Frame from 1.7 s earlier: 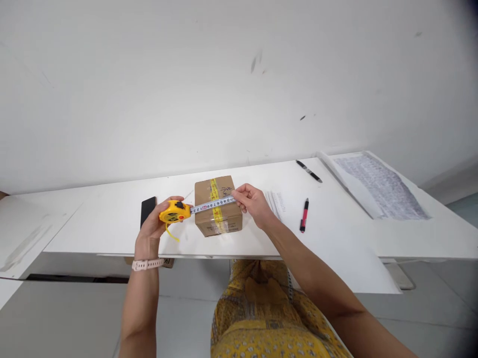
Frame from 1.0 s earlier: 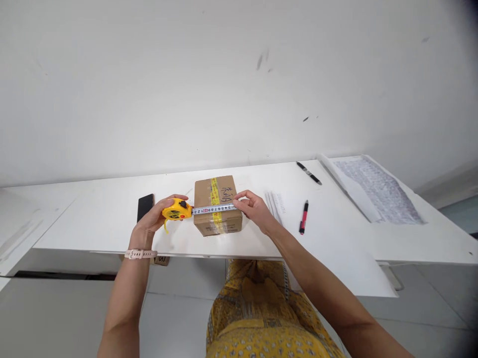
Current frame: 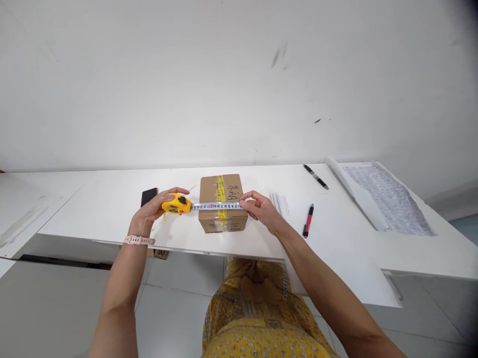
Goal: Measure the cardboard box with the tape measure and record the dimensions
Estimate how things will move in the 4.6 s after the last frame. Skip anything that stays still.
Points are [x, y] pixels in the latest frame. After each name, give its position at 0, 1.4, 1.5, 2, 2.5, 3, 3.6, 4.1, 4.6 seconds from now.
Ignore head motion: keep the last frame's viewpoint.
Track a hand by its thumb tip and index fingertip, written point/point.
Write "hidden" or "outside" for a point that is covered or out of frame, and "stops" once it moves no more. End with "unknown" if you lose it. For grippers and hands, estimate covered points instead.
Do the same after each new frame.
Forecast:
yellow tape measure: [177, 205] [239, 277] [231, 270] [199, 240] [237, 252] [241, 249] [237, 248] [238, 248] [224, 269]
cardboard box with yellow tape: [223, 203] [223, 203] [223, 203] [227, 204] [235, 200] [235, 198] [235, 198] [235, 198] [225, 193]
left hand: [178, 198]/[188, 195] [231, 275]/[237, 249] [227, 273]/[227, 244] [201, 239]/[199, 223] [243, 251]/[241, 232] [247, 248]/[244, 231] [244, 246]/[241, 228] [243, 247]/[241, 229] [224, 279]/[225, 243]
right hand: [239, 202]/[241, 204] [235, 182]/[230, 185] [244, 180]/[237, 183] [242, 209]/[242, 195] [251, 178]/[243, 171] [251, 177]/[235, 173] [252, 177]/[235, 171] [250, 178]/[234, 172] [230, 206]/[221, 201]

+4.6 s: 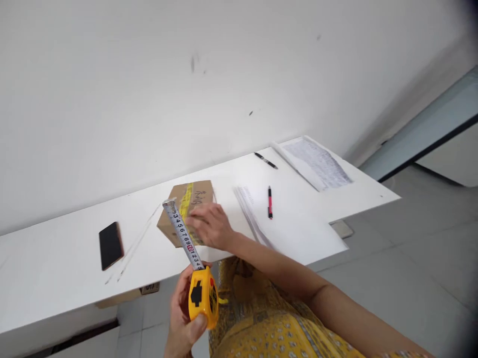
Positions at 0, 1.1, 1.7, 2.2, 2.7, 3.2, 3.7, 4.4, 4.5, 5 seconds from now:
yellow tape measure: [203, 297] [234, 215] [229, 215] stops
red and black pen: [270, 202] [272, 201] [287, 183] [278, 193] [272, 194] stops
left hand: [201, 314]/[199, 266] [237, 221]/[233, 203] [275, 255]/[263, 213] stops
right hand: [194, 225]/[185, 222] [266, 196]/[270, 189] [275, 181]/[276, 184] [256, 196]/[260, 198] [256, 199]/[265, 203] stops

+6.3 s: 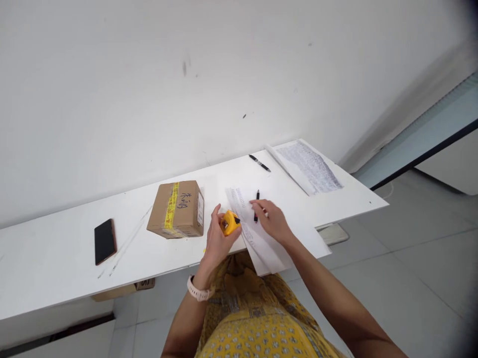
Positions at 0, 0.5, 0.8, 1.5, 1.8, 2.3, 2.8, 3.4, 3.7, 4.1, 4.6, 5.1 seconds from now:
yellow tape measure: [229, 223] [208, 274] [170, 304] [167, 286] [166, 278] [147, 263] [147, 266] [136, 334] [138, 336] [134, 349] [133, 345] [158, 295]
cardboard box with yellow tape: [176, 210] [176, 210] [176, 210] [176, 210] [176, 210] [176, 210] [183, 218] [173, 237] [173, 237] [173, 237] [173, 237] [180, 235]
left hand: [238, 227]/[220, 204] [214, 284]/[194, 247] [157, 300]/[179, 268] [151, 277]/[171, 263] [151, 271]/[171, 261] [136, 261]/[146, 246] [133, 273]/[148, 243] [122, 339]/[152, 295] [125, 332]/[156, 297] [120, 343]/[156, 306] [120, 349]/[155, 303] [147, 301]/[159, 270]
right hand: [256, 205]/[249, 204] [207, 243]/[210, 242] [180, 177]/[188, 181] [176, 185]/[178, 191] [177, 182]/[178, 190] [202, 200]/[196, 194] [192, 221]/[191, 200] [206, 209]/[198, 201] [199, 202]/[190, 199] [187, 210]/[181, 211] [188, 212]/[184, 211] [208, 225]/[201, 212]

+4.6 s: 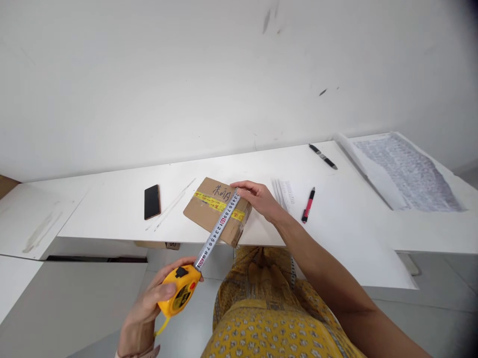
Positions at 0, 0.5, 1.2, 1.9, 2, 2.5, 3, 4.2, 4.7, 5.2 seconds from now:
yellow tape measure: [179, 288] [199, 257] [223, 270] [236, 283] [237, 279] [223, 282] [243, 279] [257, 188] [254, 192] [254, 192]
cardboard box with yellow tape: [217, 211] [224, 210] [230, 209] [226, 202] [226, 202] [228, 203] [213, 189] stops
red and black pen: [308, 205] [308, 205] [308, 205] [308, 205] [308, 205] [308, 205] [308, 205] [318, 191] [325, 194] [323, 198]
left hand: [171, 288]/[195, 262] [192, 259]/[200, 235] [221, 274]/[226, 244] [234, 286]/[239, 258] [237, 283]/[240, 256] [220, 291]/[225, 254] [242, 292]/[240, 257] [266, 196]/[266, 182] [308, 241]/[302, 208] [306, 249]/[301, 209]
right hand: [236, 190]/[230, 187] [255, 207]/[247, 193] [239, 186]/[234, 170] [236, 175]/[219, 173] [237, 175]/[220, 173] [236, 181]/[227, 178] [288, 188]/[270, 183] [324, 187]/[313, 180] [314, 184]/[305, 191] [300, 192]/[312, 200]

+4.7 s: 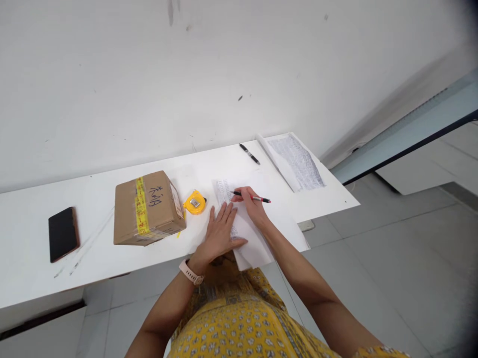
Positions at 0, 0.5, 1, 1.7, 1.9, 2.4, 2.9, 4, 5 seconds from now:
yellow tape measure: [195, 203] [195, 203] [195, 203] [195, 203] [195, 203] [195, 203] [195, 203] [195, 203] [205, 210]
red and black pen: [251, 196] [251, 199] [249, 198] [250, 199] [249, 199] [250, 196] [248, 196] [248, 196] [240, 203]
left hand: [246, 240]/[238, 210] [245, 247]/[237, 211] [245, 247]/[237, 212] [245, 248]/[237, 212] [245, 248]/[237, 212] [245, 248]/[237, 212] [245, 248]/[238, 212] [245, 248]/[237, 212] [213, 217]/[191, 192]
right hand: [241, 189]/[237, 195] [234, 196]/[243, 202] [234, 197]/[243, 203] [235, 197]/[244, 203] [235, 198]/[244, 203] [235, 196]/[242, 201] [235, 198]/[242, 202] [235, 198]/[243, 201] [246, 195]/[238, 192]

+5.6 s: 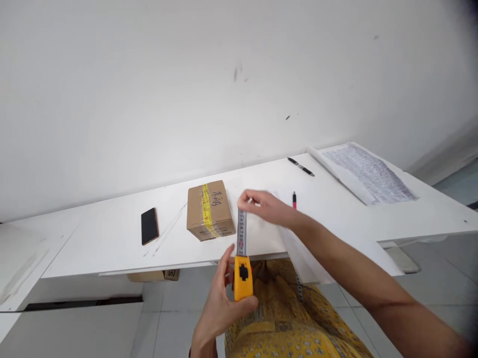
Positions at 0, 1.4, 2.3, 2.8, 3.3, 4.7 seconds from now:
yellow tape measure: [243, 278] [187, 259] [173, 276] [162, 281] [166, 282] [232, 282]
left hand: [254, 298]/[232, 247] [191, 269]/[183, 247] [160, 282]/[187, 257] [152, 283]/[181, 265] [155, 291]/[182, 265] [234, 292]/[235, 259]
right hand: [237, 204]/[241, 210] [236, 179]/[227, 181] [230, 210]/[231, 189] [225, 216]/[223, 194] [231, 215]/[227, 197] [232, 180]/[217, 169]

